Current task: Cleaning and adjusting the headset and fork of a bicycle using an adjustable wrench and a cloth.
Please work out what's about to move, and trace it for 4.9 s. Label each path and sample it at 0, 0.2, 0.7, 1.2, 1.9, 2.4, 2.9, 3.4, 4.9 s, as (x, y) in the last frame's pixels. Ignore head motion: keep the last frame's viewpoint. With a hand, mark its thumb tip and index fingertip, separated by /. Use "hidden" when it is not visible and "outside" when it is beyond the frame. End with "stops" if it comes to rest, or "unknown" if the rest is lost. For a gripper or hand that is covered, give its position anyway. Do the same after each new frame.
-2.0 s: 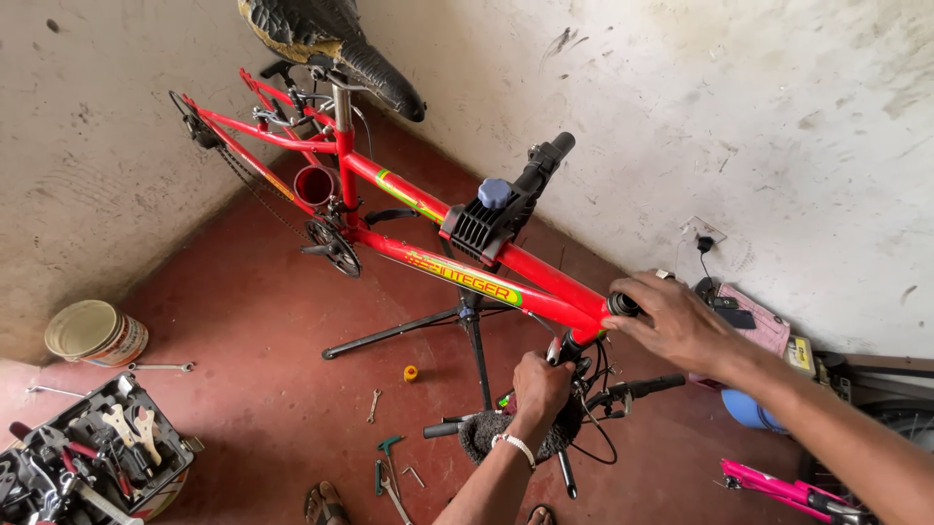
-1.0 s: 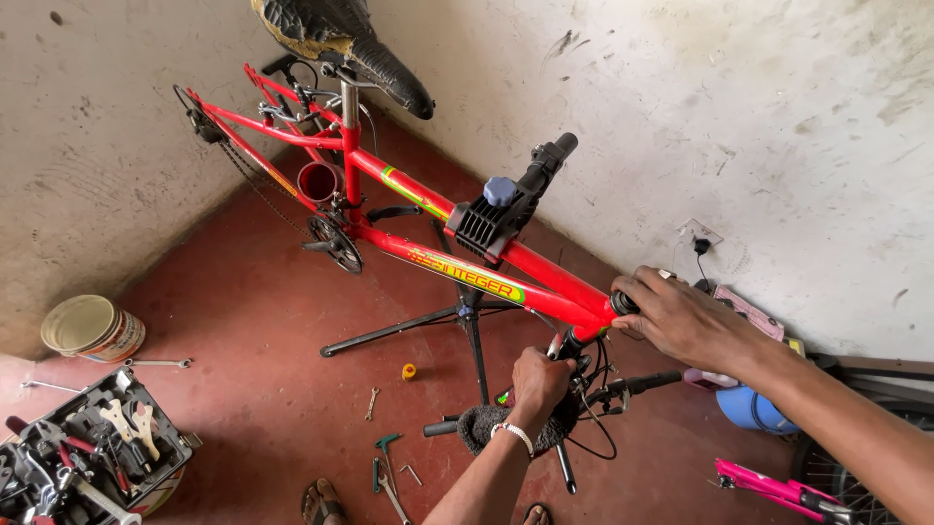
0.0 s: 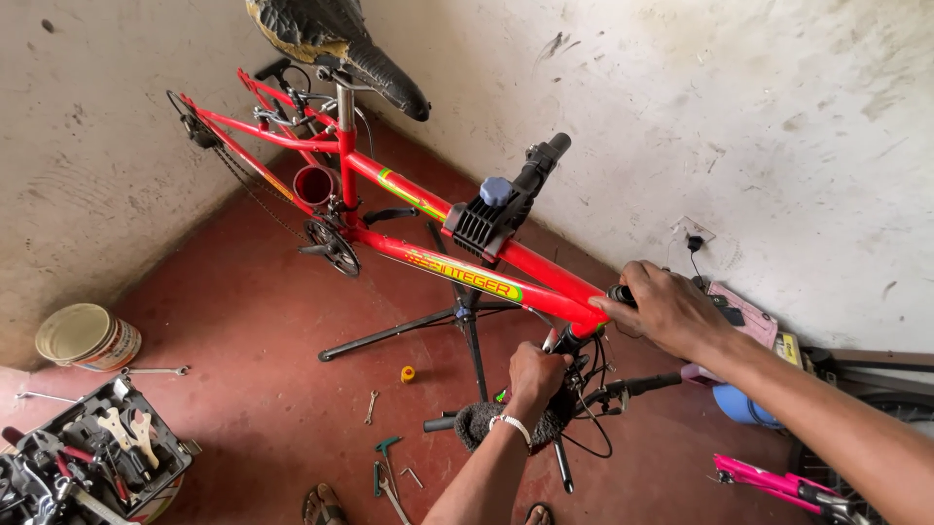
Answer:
adjustable wrench: (550, 340) (552, 340) (553, 341) (552, 339) (553, 340) (552, 342) (552, 340) (552, 345) (552, 399)
black headset ring nut: (620, 295) (621, 295) (623, 297) (622, 293) (621, 296) (621, 296) (622, 295) (623, 298) (645, 315)
black bicycle fork: (559, 405) (561, 406) (561, 407) (561, 405) (561, 406) (561, 408) (561, 406) (561, 409) (583, 392)
left hand: (568, 361)/(554, 357) (569, 362)/(554, 359) (571, 361)/(557, 358) (570, 358)/(555, 356) (571, 359)/(556, 357) (570, 361)/(554, 357) (571, 361)/(555, 357) (570, 362)/(556, 358) (557, 388)/(561, 390)
right hand: (601, 302)/(629, 290) (595, 287)/(639, 296) (619, 310)/(625, 283) (630, 305)/(629, 283) (633, 301)/(642, 281) (620, 315)/(630, 290) (619, 314)/(627, 290) (620, 314)/(628, 290) (639, 320)/(653, 311)

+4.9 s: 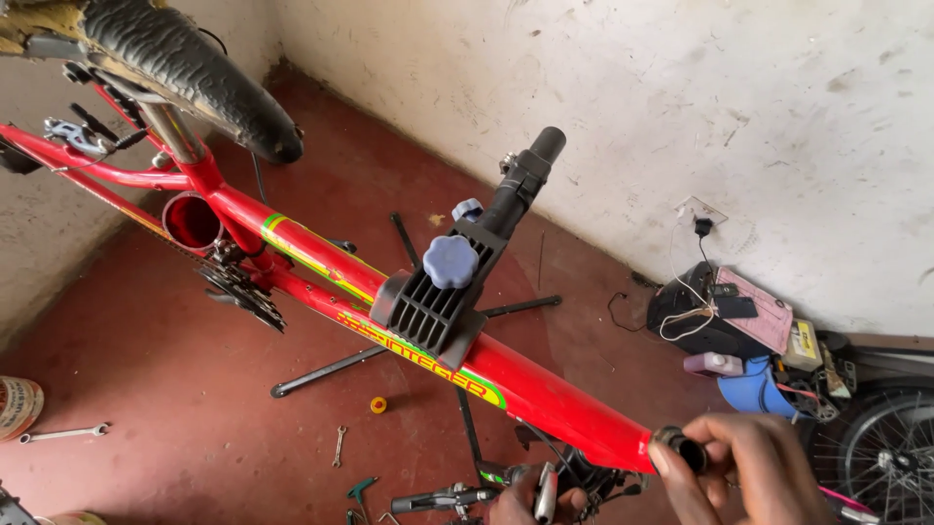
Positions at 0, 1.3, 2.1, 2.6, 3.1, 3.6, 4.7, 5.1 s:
adjustable wrench: (544, 493) (531, 466) (535, 466) (535, 459) (542, 461) (539, 461) (530, 447) (533, 447)
black headset ring nut: (677, 449) (643, 430) (641, 427) (641, 436) (647, 441) (652, 447) (646, 440) (638, 427)
black bicycle fork: (584, 484) (561, 510) outside outside outside outside outside outside
right hand: (668, 457)/(691, 445) (639, 460)/(665, 440) (640, 454)/(663, 427) (646, 458)/(653, 419) (639, 423)/(653, 418) (641, 490)/(650, 408) (606, 439)/(650, 450) (609, 439)/(634, 425)

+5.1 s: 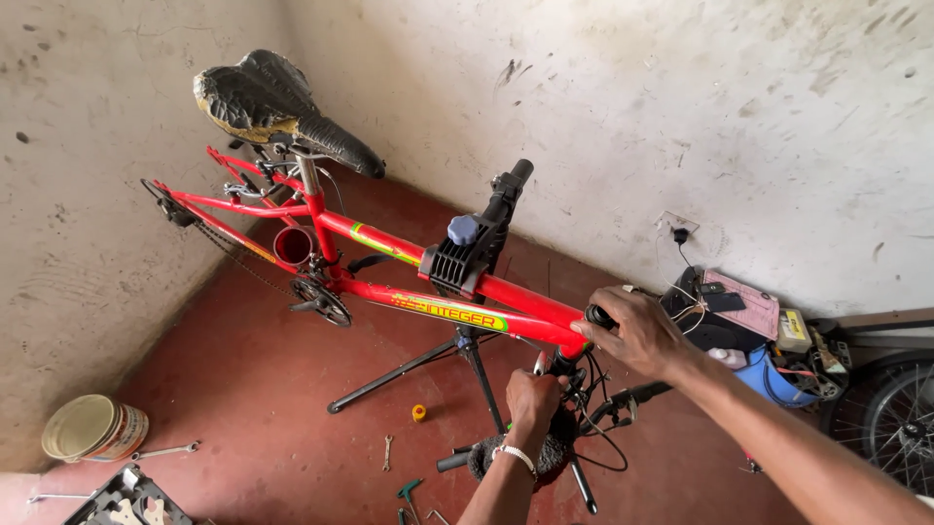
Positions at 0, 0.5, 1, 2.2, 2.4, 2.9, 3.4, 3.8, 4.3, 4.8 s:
right hand: (581, 325)/(597, 317) (580, 298)/(596, 315) (590, 322)/(587, 300) (603, 333)/(595, 307) (605, 336)/(588, 305) (600, 328)/(598, 301) (607, 334)/(600, 307) (590, 317)/(611, 309) (604, 331)/(600, 299) (571, 301)/(626, 328)

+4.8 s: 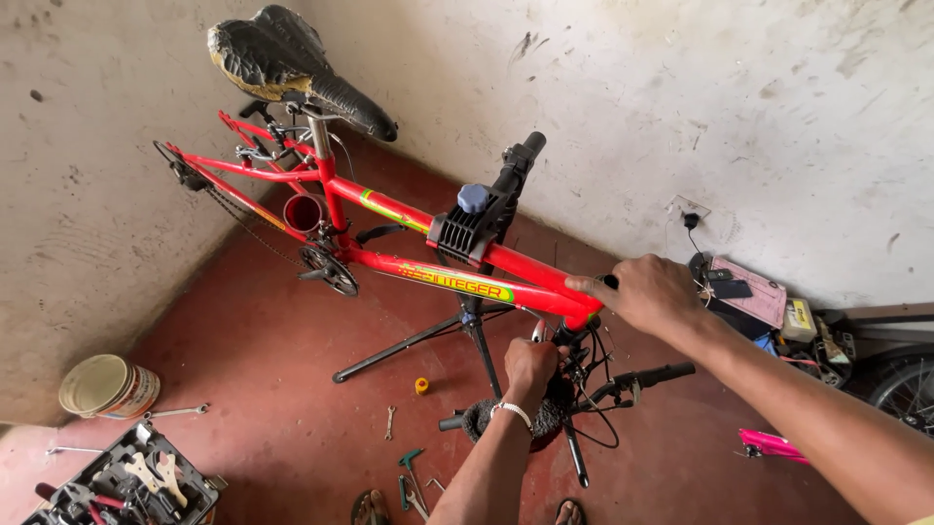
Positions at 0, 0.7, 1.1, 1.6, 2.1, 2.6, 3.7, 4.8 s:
adjustable wrench: (539, 332) (538, 333) (538, 332) (539, 333) (539, 332) (492, 374) outside outside
maroon and grey knitted cloth: (515, 416) (516, 420) (516, 419) (516, 420) (518, 419) (519, 434) outside outside
left hand: (562, 352)/(546, 354) (562, 356)/(545, 356) (564, 355)/(548, 357) (569, 355)/(549, 358) (566, 352)/(548, 356) (520, 376)/(516, 385) outside outside
right hand: (575, 273)/(629, 302) (576, 286)/(615, 281) (611, 293)/(611, 271) (602, 289)/(611, 278) (605, 288)/(612, 278) (609, 295)/(616, 286) outside outside/(173, 516)

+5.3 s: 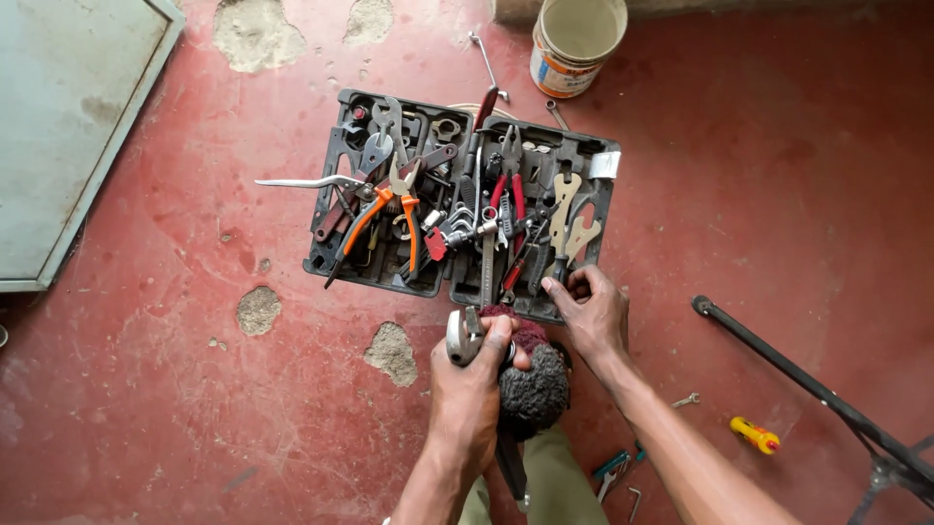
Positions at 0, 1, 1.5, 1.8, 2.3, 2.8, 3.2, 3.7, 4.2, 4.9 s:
adjustable wrench: (467, 341) outside hidden hidden hidden hidden outside hidden hidden hidden
maroon and grey knitted cloth: (530, 376) outside hidden hidden hidden outside hidden hidden hidden hidden
black-handled flat screwdriver: (552, 271) outside hidden hidden hidden hidden hidden hidden hidden hidden
left hand: (504, 324)/(512, 323) outside unknown
right hand: (548, 285)/(567, 296) outside unknown

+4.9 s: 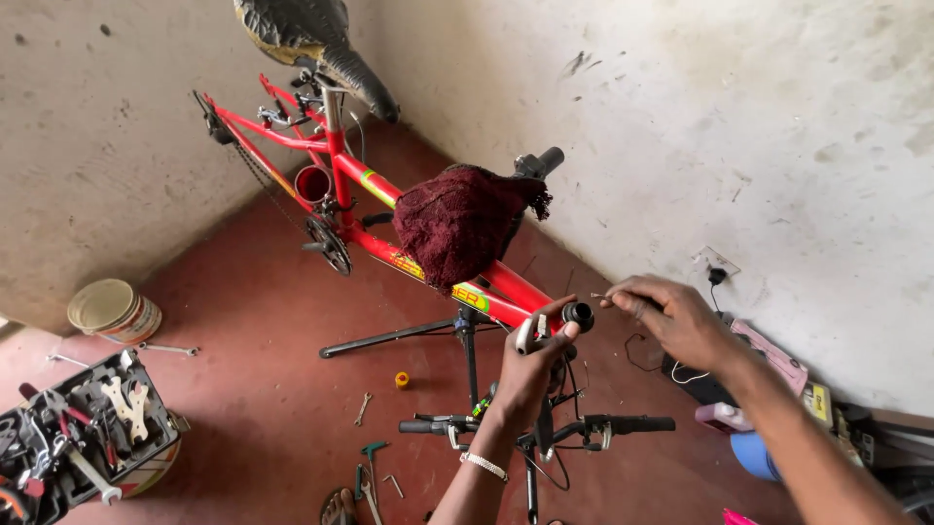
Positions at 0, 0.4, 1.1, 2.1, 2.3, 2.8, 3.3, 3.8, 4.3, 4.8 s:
adjustable wrench: (531, 337) (534, 342) (517, 335) (527, 345) (521, 347) (521, 345) (519, 353) (517, 349) (523, 352) (530, 356)
black-handled flat screwdriver: (625, 300) (598, 288) (591, 281) (583, 346) (576, 355) (561, 344) (566, 340) (574, 338) (591, 341) (617, 344)
black bicycle fork: (546, 416) (546, 416) hidden (527, 410) (524, 415) (522, 413) (525, 423) (525, 419) (526, 416) (531, 414)
left hand: (571, 327)/(568, 299) (577, 333)/(577, 306) (551, 325)/(556, 314) (549, 353)/(536, 370) (541, 358)/(543, 373) (533, 359)/(542, 375) (525, 371)/(537, 379) (535, 373)/(536, 383) (537, 356)/(532, 375) (541, 362)/(534, 375)
right hand: (617, 293)/(606, 298) (591, 299)/(594, 307) (574, 303)/(601, 304) (573, 349)/(562, 343) (568, 342)/(562, 344) (563, 329)/(555, 335) (569, 330)/(570, 329) (567, 333)/(561, 329) (585, 339)/(567, 338) (607, 324)/(588, 338)

